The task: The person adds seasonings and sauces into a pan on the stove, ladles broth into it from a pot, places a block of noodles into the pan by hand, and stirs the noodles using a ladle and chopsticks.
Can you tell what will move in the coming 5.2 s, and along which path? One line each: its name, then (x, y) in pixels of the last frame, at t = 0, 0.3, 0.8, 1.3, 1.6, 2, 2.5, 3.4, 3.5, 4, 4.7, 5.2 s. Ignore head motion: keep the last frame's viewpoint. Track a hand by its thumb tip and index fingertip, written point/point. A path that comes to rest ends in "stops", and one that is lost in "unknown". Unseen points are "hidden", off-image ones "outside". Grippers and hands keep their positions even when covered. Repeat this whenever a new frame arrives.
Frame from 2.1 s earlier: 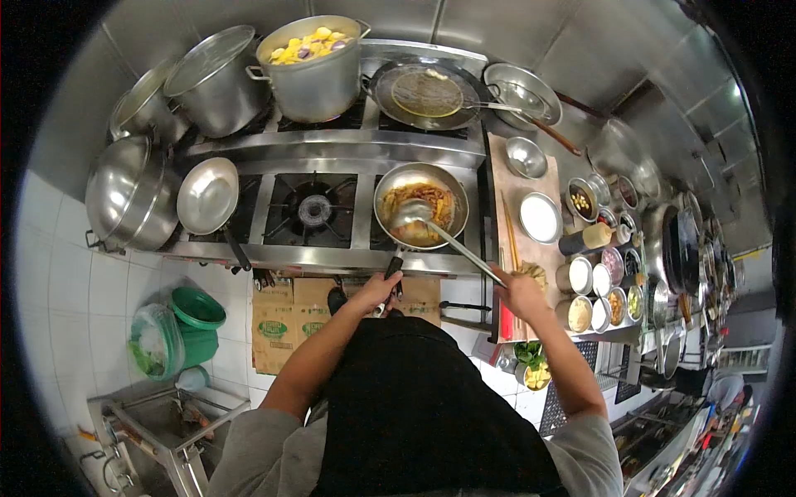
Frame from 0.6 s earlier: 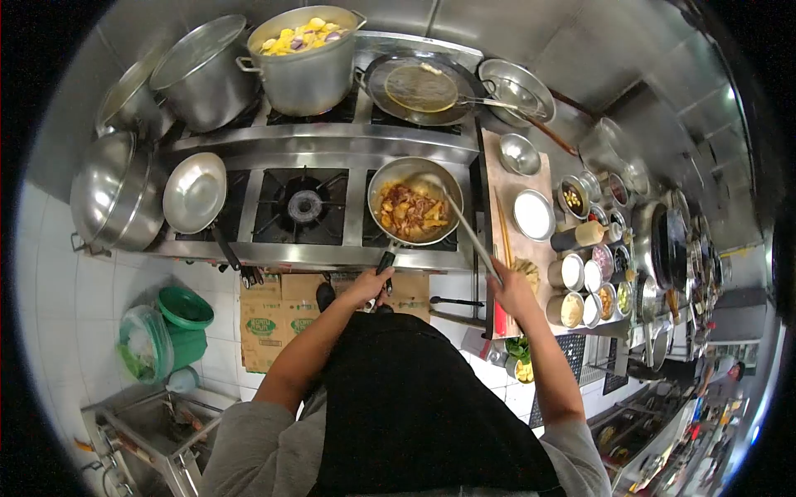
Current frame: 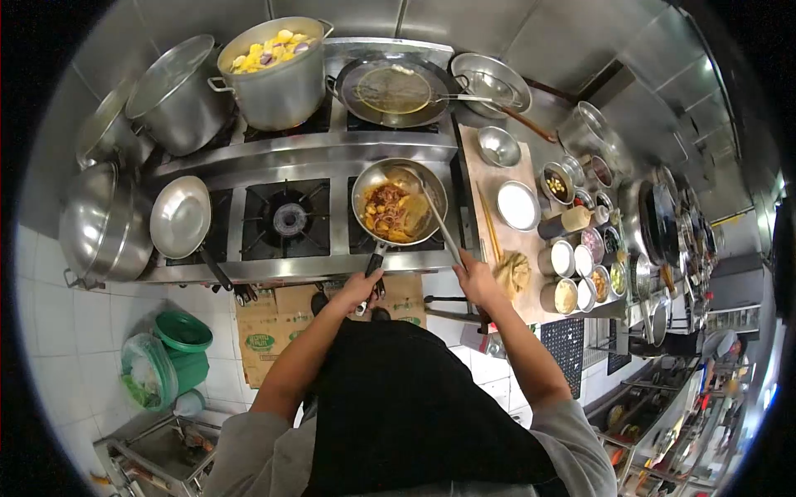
frying pan with black handle and food: (399, 203) (397, 202) (397, 203) (398, 202) (398, 202) (399, 203) (358, 198) (133, 190) (128, 188) (124, 169) (126, 175) (125, 183)
long steel ladle with wooden grip: (443, 229) (452, 262) (441, 243) (450, 230) (450, 249) (455, 232) (431, 260) (158, 74) (157, 82) (137, 80) (138, 156) (129, 132)
left hand: (382, 269)/(378, 291) (380, 268)/(374, 285) (380, 269)/(374, 285) (381, 268)/(375, 282) (382, 270)/(378, 283) (388, 273)/(381, 280) (345, 294)/(334, 300) (141, 277)/(140, 287) (136, 272)/(134, 282) (126, 248)/(122, 259) (123, 251)/(120, 259) (124, 263)/(121, 272)
right hand: (457, 268)/(462, 253) (485, 305)/(483, 290) (467, 276)/(466, 259) (476, 272)/(477, 252) (475, 293)/(478, 274) (481, 284)/(484, 263) (444, 312)/(449, 290) (164, 90)/(175, 83) (163, 98)/(174, 93) (143, 75)/(141, 80) (137, 154)/(149, 157) (138, 169)/(135, 138)

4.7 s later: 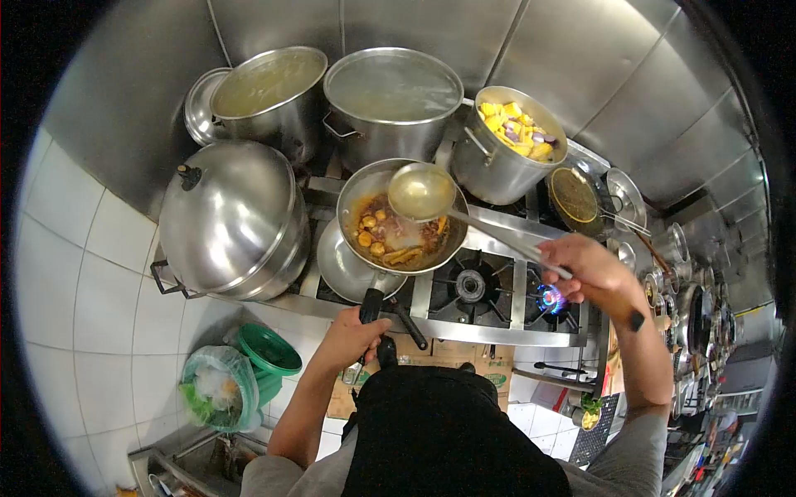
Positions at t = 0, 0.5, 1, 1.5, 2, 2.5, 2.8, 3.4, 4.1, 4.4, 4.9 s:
frying pan with black handle and food: (400, 219) (395, 227) (388, 222) (376, 216) (381, 211) (402, 211) (423, 225) (498, 265) (560, 306) (565, 305) (568, 300)
long steel ladle with wooden grip: (504, 237) (493, 196) (458, 108) (448, 106) (473, 101) (530, 155) (535, 244) (589, 306) (585, 366) (609, 360) (596, 337)
left hand: (389, 323)/(378, 331) (383, 337)/(372, 346) (378, 336)/(364, 348) (369, 328)/(359, 336) (370, 319)/(357, 331) (384, 319)/(375, 326) (400, 326)/(391, 331) (458, 357)/(448, 361) (535, 370)/(529, 370) (540, 362)/(535, 363) (549, 353)/(539, 357)
right hand: (550, 259)/(537, 257) (530, 268)/(532, 227) (471, 133)/(480, 135) (460, 102)/(464, 112) (489, 99)/(491, 108) (567, 163)/(568, 174) (568, 261)/(556, 261) (584, 378)/(601, 349) (580, 406)/(586, 394) (602, 398)/(609, 387) (593, 361)/(595, 355)

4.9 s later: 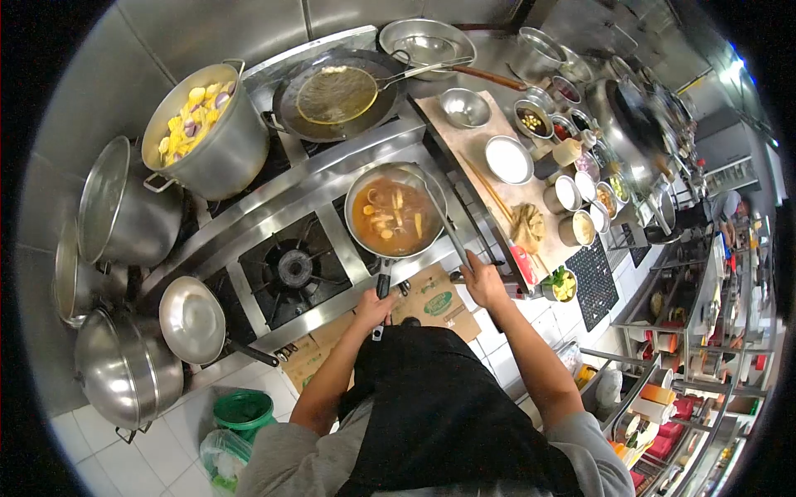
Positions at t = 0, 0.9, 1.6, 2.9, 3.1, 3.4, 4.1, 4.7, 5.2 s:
long steel ladle with wooden grip: (453, 236) (468, 235) (486, 258) (459, 238) (459, 244) (469, 235) (456, 261) (461, 235) (442, 261)
left hand: (398, 293)/(388, 304) (435, 245)/(440, 250) (558, 84)/(541, 83) (390, 301)/(375, 305) (377, 305)/(373, 308) (365, 313)/(369, 319) (380, 302)/(384, 311) (375, 303)/(381, 313) (369, 304)/(376, 311)
right hand: (464, 270)/(467, 257) (489, 275)/(490, 258) (525, 280)/(519, 257) (490, 254)/(482, 254) (491, 256)/(486, 262) (490, 260)/(483, 255) (468, 293)/(464, 289) (474, 270)/(471, 266) (457, 279)/(449, 283)

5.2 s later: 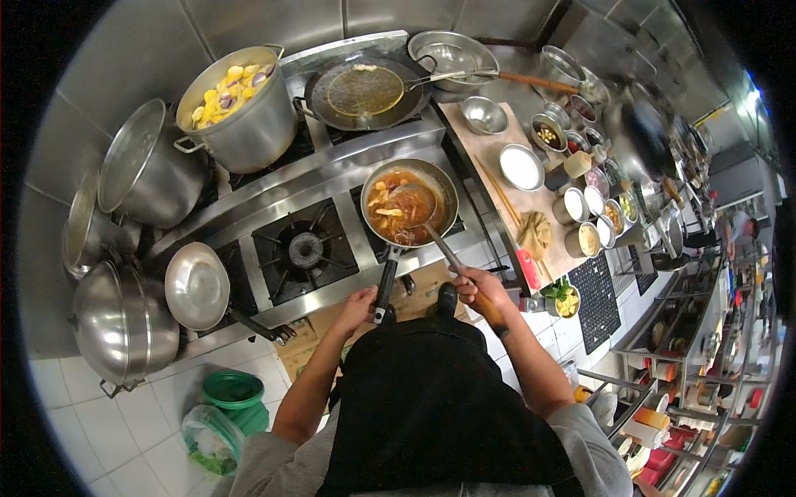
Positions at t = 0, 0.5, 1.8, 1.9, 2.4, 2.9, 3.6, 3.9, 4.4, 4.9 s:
long steel ladle with wooden grip: (449, 255) (481, 232) (512, 164) (510, 164) (525, 170) (530, 183) (530, 183) hidden hidden hidden
rectangular plastic noodle tub: hidden hidden hidden hidden hidden (525, 429) (525, 429) (525, 429) (517, 416) (512, 406)
left hand: (374, 286)/(379, 295) (357, 299)/(360, 308) (428, 274)/(424, 263) (444, 278)/(440, 267) (464, 311)/(461, 307) (474, 368)/(462, 371) (488, 418)/(474, 415) (521, 424)/(509, 423) (517, 410)/(506, 408) (517, 406)/(528, 401)
right hand: (462, 268)/(454, 271) (491, 262)/(487, 255) (534, 195)/(538, 177) (531, 190)/(534, 173) (557, 239)/(566, 225) (470, 434)/(472, 435) (491, 448)/(498, 453) (508, 440)/(518, 443) stops

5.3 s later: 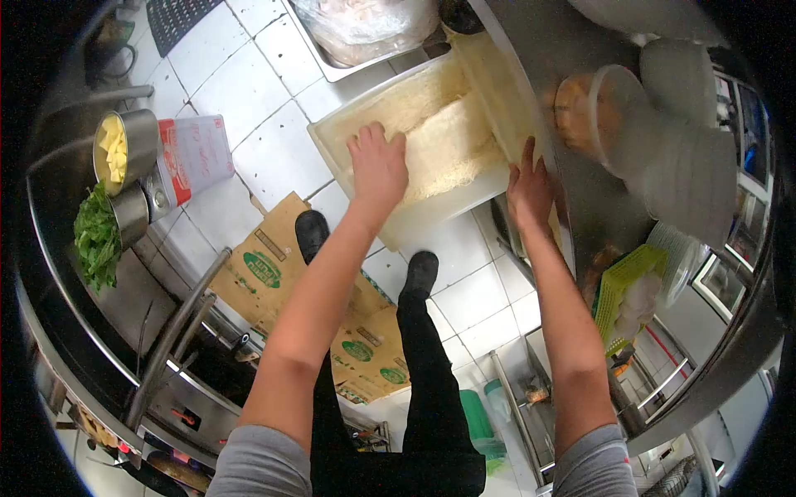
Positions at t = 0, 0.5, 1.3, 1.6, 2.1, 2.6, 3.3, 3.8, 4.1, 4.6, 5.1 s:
block of dried noodles: (435, 147) (408, 134) (435, 131) (444, 140) (363, 186) (391, 181) (456, 128) outside hidden hidden outside
left hand: (397, 163)/(395, 140) (425, 190)/(426, 164) (408, 141)/(394, 112) (421, 153)/(410, 138) (333, 222)/(330, 198) (362, 220)/(363, 193) (426, 176)/(433, 150) (269, 456)/(259, 409) outside outside outside/(350, 493)
right hand: (512, 164)/(531, 139) (511, 165)/(531, 139) (512, 165)/(529, 141) (510, 168)/(530, 143) (510, 169)/(527, 143) (511, 173)/(527, 146) (512, 177)/(528, 147) (373, 366)/(359, 345) outside outside outside

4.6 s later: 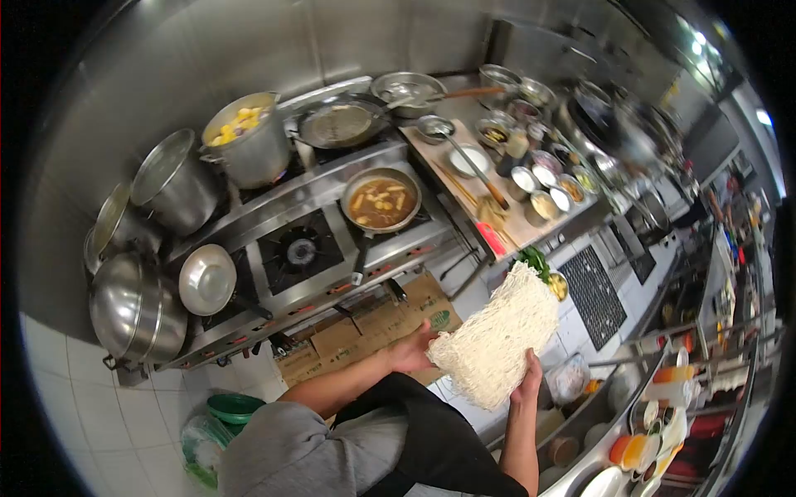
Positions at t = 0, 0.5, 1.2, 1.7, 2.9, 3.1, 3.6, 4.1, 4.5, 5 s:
block of dried noodles: (498, 335) (404, 276) (344, 262) (326, 267) (340, 218) (346, 201) (368, 202) (365, 215) (370, 222) (370, 223)
left hand: (430, 322)/(456, 337) (326, 364)/(318, 364) (329, 312)/(332, 295) (334, 309)/(327, 297) (331, 243)/(332, 233) (333, 218)/(336, 213) (352, 204)/(357, 204) (356, 209)/(360, 211) (360, 230)/(364, 239) (356, 245)/(360, 254)
right hand: (530, 351)/(516, 338) (427, 269)/(413, 266) (375, 242)/(364, 242) (363, 245)/(346, 247) (404, 209)/(375, 228) (411, 210)/(386, 224) (465, 263)/(448, 267) (448, 259)/(434, 264) (446, 262)/(433, 268) (449, 268)/(437, 274)

